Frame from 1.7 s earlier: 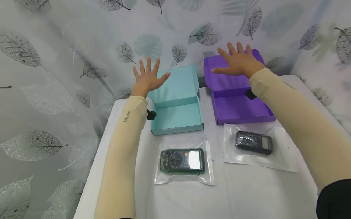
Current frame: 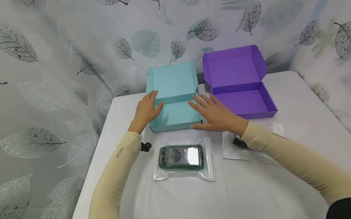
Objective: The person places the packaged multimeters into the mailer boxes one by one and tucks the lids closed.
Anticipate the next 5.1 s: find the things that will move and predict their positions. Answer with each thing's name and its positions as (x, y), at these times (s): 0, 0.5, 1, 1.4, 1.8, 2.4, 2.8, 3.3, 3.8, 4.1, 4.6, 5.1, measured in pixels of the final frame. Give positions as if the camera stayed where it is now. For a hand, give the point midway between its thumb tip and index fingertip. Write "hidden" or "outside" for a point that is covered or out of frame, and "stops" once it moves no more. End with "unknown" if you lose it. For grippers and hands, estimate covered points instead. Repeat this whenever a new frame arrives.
green multimeter in clear plastic bag: (182, 158) (182, 158) (182, 158) (182, 158) (182, 157) (182, 157) (182, 157) (184, 157) (184, 150) (184, 141) (181, 127) (177, 113)
left hand: (162, 97) (159, 101) (160, 106) (160, 108) (154, 108) (154, 110) (154, 110) (155, 113) stops
right hand: (192, 114) (182, 136) (181, 151) (180, 155) (182, 160) (182, 159) (182, 159) (184, 158) (184, 151) (185, 142) (182, 129) (177, 114)

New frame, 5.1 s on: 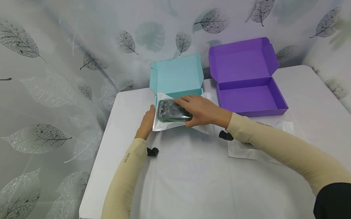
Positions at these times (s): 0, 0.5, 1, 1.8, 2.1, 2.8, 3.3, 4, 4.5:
green multimeter in clear plastic bag: (181, 111) (176, 102) (172, 99) (174, 101) (174, 102) (178, 103) (178, 107) stops
right hand: (182, 111) (176, 103) (170, 100) (172, 101) (174, 102) (179, 103) (179, 107) (179, 110) (179, 106)

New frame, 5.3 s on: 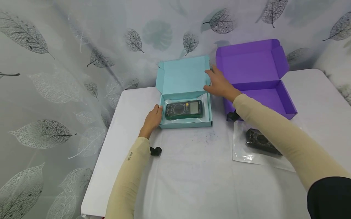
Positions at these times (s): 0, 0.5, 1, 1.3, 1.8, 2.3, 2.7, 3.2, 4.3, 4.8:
left hand: (163, 107) (163, 107) (163, 108) (163, 108) (163, 108) (163, 108) (163, 108) (158, 99) (157, 89) (158, 92)

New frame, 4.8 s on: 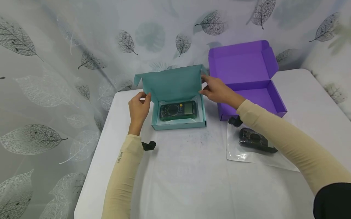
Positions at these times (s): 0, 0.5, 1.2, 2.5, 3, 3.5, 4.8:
teal mailer box: (176, 100) (176, 104) (177, 107) (178, 108) stops
left hand: (151, 93) (151, 96) (152, 99) (149, 99) (149, 100) (144, 103) (146, 115)
right hand: (200, 85) (200, 91) (199, 93) (201, 101) (202, 100) (206, 96) (206, 112)

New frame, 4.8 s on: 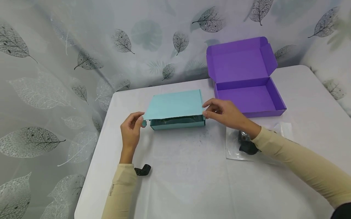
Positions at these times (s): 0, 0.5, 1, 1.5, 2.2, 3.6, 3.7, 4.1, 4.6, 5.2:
left hand: (144, 115) (146, 119) (147, 123) (150, 124) (152, 125) (156, 124) (157, 124) (158, 126) (159, 124) (159, 123)
right hand: (205, 111) (205, 117) (206, 121) (206, 123) (206, 126) (200, 122) (200, 122) (201, 123) (201, 121) (199, 119)

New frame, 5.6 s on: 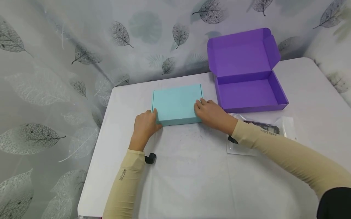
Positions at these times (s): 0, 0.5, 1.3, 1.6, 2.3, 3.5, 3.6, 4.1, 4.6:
left hand: (160, 118) (160, 118) (159, 117) (159, 117) (160, 118) (160, 119) (160, 119) (172, 114) (214, 118)
right hand: (199, 109) (200, 109) (200, 112) (200, 114) (200, 115) (269, 85) (277, 85) (290, 87) (286, 96)

